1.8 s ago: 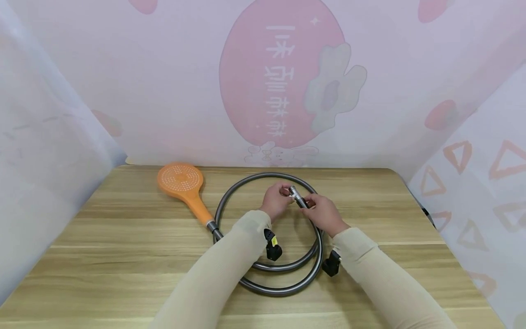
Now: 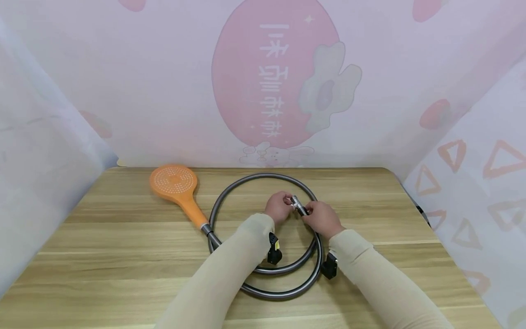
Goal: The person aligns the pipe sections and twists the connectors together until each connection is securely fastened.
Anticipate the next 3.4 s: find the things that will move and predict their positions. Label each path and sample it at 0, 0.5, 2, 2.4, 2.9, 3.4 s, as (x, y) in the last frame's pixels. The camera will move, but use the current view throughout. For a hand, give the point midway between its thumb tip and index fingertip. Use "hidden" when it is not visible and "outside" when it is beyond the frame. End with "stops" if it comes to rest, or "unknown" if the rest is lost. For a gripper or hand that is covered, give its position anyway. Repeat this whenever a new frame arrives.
left hand: (283, 202) (284, 203) (287, 203) (288, 204) (282, 201) (272, 193)

